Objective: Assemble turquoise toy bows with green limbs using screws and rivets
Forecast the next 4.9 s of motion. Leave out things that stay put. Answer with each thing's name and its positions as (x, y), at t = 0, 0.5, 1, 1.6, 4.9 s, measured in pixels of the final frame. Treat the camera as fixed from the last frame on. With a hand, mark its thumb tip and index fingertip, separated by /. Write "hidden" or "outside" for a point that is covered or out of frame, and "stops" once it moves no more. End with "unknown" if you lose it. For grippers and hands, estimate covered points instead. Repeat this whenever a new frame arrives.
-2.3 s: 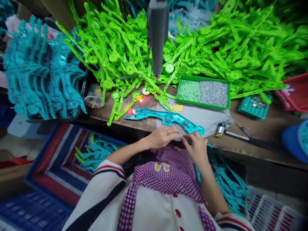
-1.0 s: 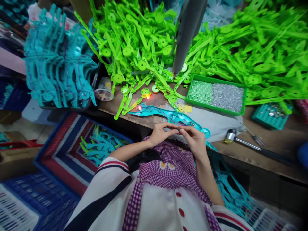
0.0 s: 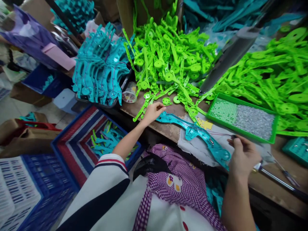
thin wire with LED: (202, 128) (185, 117) (184, 108) (185, 119) hidden
left hand: (168, 108)/(166, 109) (187, 115)/(182, 115) (185, 112)/(186, 102) (175, 106)/(172, 106) (202, 167)/(203, 163)
right hand: (236, 138)/(239, 135) (183, 117)/(183, 117) (185, 106)/(186, 109) (201, 116)/(201, 118) unknown

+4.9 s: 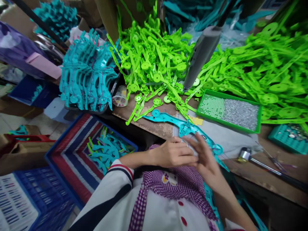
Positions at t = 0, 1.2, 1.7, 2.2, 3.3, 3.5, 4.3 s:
left hand: (192, 164)/(193, 159) (182, 123)/(180, 128) (182, 125)/(182, 129) (183, 130)/(184, 132) (184, 129)/(183, 130) (184, 129)/(183, 130) (185, 132)/(184, 131)

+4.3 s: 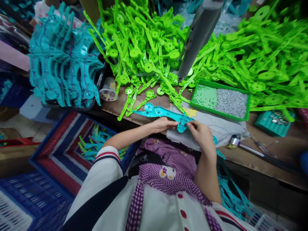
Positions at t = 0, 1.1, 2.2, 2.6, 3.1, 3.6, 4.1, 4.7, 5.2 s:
turquoise toy bow body: (183, 122) (181, 127) (178, 123) (178, 126) (180, 124) (174, 124) (173, 124) (172, 124) (168, 122)
left hand: (180, 124)/(178, 123) (178, 126)/(179, 123) (164, 118)/(164, 119) (161, 116)/(160, 117) (142, 107)/(141, 107) (127, 113)/(124, 112) (138, 99)/(137, 103) (140, 111)/(137, 113) (114, 108)/(111, 110)
right hand: (188, 123)/(186, 125) (183, 126)/(182, 125) (183, 131)/(179, 129) (185, 133)/(182, 128) (176, 136)/(179, 126) (180, 134)/(182, 125) (186, 135)/(187, 127) (179, 120)/(179, 122) (185, 126)/(187, 116)

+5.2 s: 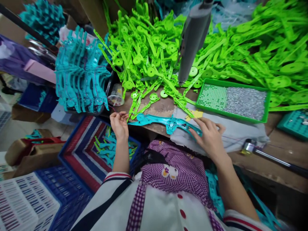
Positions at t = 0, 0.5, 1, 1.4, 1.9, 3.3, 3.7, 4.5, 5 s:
turquoise toy bow body: (171, 124) (170, 125) (180, 128) (186, 129) (185, 129) (183, 127) (190, 125) stops
green bow limb: (145, 107) (145, 107) (145, 107) (145, 107) (145, 107) (155, 108) (150, 106) (148, 107) (147, 108)
left hand: (120, 112)/(117, 114) (122, 110)/(120, 110) (128, 107)/(129, 109) (137, 115)/(136, 114) (135, 117)/(136, 116) (148, 129)/(149, 128) (146, 132)/(146, 131) (144, 127)/(145, 126) (145, 128)/(146, 127)
right hand: (189, 128)/(191, 118) (175, 115)/(175, 102) (177, 134)/(176, 123) (184, 135)/(183, 123) (184, 135)/(183, 123) (151, 111)/(160, 112) (148, 111)/(153, 111) (149, 111)/(153, 112) (150, 112)/(155, 115)

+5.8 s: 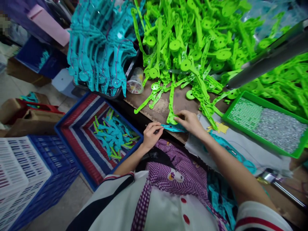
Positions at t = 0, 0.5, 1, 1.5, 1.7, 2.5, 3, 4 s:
turquoise toy bow body: (214, 139) (214, 138) (213, 138) (209, 139) stops
green bow limb: (171, 106) (169, 107) (169, 106) (170, 105) (174, 105) (174, 103) (175, 100) (178, 101)
left hand: (162, 128)/(162, 127) (162, 127)/(163, 127) (162, 128)/(162, 127) (162, 126)/(162, 125) (163, 124)/(163, 124) (173, 114)/(172, 113) (176, 112)/(176, 111) (182, 110)/(181, 109)
right hand: (174, 117)/(173, 116) (174, 117)/(173, 116) (174, 118)/(174, 118) (176, 121)/(173, 119) (180, 116)/(176, 112) (296, 115)/(287, 115) (267, 92)/(258, 92) outside

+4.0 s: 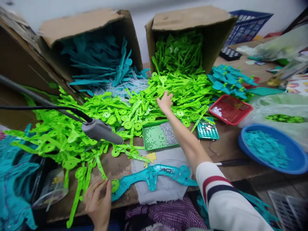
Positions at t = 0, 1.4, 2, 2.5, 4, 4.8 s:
green bow limb: hidden hidden hidden (167, 113) (172, 151) (190, 148)
left hand: (109, 180)/(108, 181) (118, 174)/(117, 173) (123, 175)/(121, 174) (124, 174)/(123, 174) (164, 155)/(158, 145) (176, 162)/(168, 156)
right hand: (158, 99)/(163, 94) (169, 93)/(174, 88) (170, 120)/(169, 111) (179, 119)/(176, 115) (196, 143)/(191, 136) (221, 167)/(217, 162)

